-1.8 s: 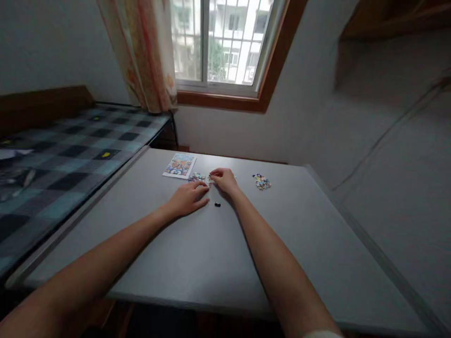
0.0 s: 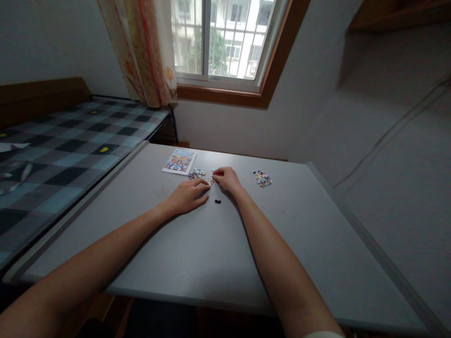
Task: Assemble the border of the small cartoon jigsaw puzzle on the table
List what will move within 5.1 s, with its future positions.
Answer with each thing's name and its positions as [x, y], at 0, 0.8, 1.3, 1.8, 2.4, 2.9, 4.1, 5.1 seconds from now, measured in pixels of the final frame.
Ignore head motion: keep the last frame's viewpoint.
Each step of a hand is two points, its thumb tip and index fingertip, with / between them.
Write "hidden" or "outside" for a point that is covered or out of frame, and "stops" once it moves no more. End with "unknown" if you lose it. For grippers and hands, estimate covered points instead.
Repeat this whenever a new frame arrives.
right hand: [214, 177]/[212, 175] [215, 175]/[212, 175] [215, 174]/[213, 178] [214, 172]/[213, 178] [214, 170]/[213, 175] [212, 172]/[213, 176] [217, 175]/[212, 175] [247, 184]/[242, 184]

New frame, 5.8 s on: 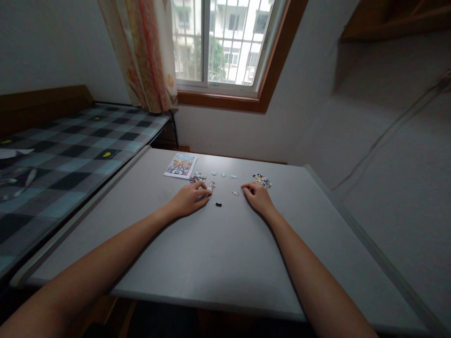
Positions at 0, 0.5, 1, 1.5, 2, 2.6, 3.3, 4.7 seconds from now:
left hand: [208, 198]/[212, 196] [208, 199]/[212, 196] [208, 198]/[212, 196] [209, 200]/[214, 188] [211, 202]/[214, 188] [191, 178]/[189, 170] [196, 184]/[195, 174] [203, 190]/[203, 178]

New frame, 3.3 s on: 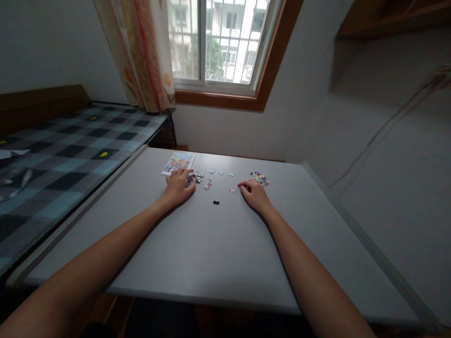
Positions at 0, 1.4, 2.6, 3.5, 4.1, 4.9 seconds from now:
left hand: [194, 182]/[193, 172] [201, 189]/[201, 177] [207, 192]/[210, 176] [207, 192]/[210, 181] [213, 178]/[212, 176] [214, 181]/[213, 176]
right hand: [242, 187]/[238, 188] [242, 187]/[238, 187] [216, 169]/[215, 169] [221, 172]/[218, 174] stops

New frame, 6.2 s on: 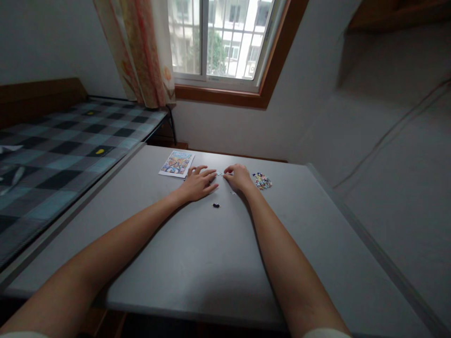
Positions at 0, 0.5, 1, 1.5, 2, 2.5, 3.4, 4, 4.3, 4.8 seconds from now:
right hand: [223, 175]/[224, 173] [223, 176]/[224, 174] [222, 175]/[222, 174] [225, 174]/[220, 175] [237, 168]/[230, 167] [232, 177]/[231, 176] [227, 178]/[226, 177] [229, 175]/[227, 175] [228, 175]/[227, 176] [235, 172]/[233, 173]

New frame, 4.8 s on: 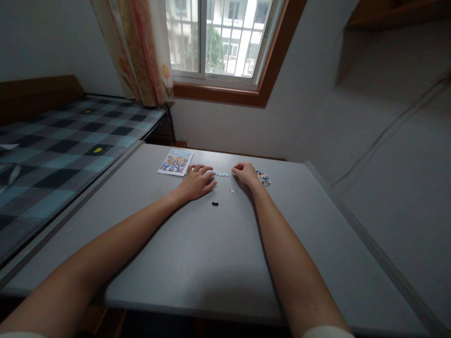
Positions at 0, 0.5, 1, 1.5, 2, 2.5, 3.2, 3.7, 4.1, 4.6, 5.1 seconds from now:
left hand: [216, 183]/[216, 177] [212, 179]/[210, 177] [215, 183]/[215, 173] [206, 172]/[209, 162] [207, 174]/[207, 174] [207, 197]/[209, 190] [207, 198]/[211, 190] [200, 189]/[193, 198] [203, 196]/[195, 201] [202, 197]/[210, 187] [204, 198]/[211, 187]
right hand: [234, 171]/[232, 171] [226, 175]/[225, 175] [228, 172]/[222, 171] [227, 170]/[219, 170] [224, 179]/[222, 177] [223, 179]/[221, 178] [220, 183]/[222, 177] [241, 179]/[233, 182] [237, 181]/[231, 185] [223, 181]/[224, 175] [224, 180]/[225, 176]

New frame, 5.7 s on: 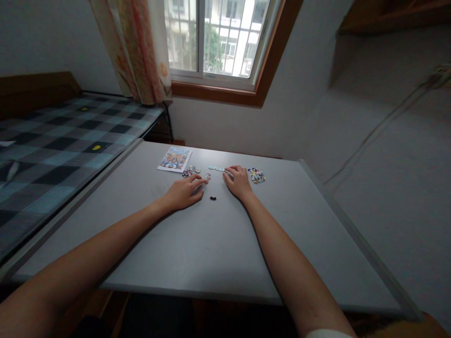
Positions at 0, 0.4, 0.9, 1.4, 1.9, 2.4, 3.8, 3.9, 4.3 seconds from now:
left hand: [202, 192]/[208, 182] [201, 191]/[195, 194] stops
right hand: [224, 174]/[224, 170] [234, 173]/[229, 174] [232, 176]/[228, 179] stops

